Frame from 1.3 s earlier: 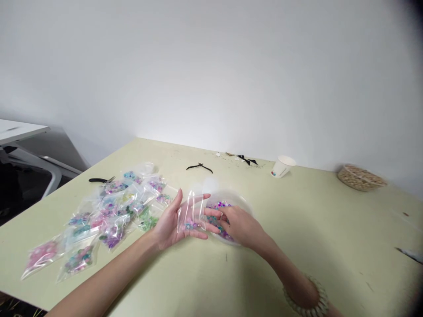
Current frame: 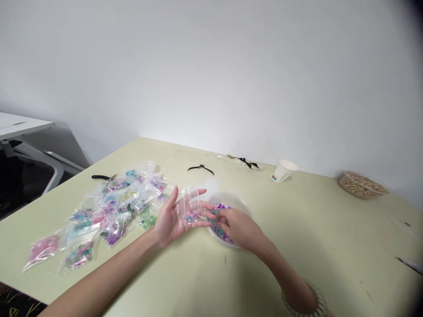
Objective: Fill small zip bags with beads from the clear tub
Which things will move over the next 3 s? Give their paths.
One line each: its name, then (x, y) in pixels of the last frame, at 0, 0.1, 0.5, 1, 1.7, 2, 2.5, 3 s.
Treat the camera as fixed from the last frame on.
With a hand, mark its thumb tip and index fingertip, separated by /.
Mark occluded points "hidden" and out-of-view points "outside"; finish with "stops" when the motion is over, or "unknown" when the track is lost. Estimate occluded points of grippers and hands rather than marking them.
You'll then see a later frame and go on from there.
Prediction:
left hand: (180, 187)/(207, 188) (180, 186)/(207, 188) (183, 187)/(207, 189) (188, 189)/(211, 191) (189, 190)/(211, 193) stops

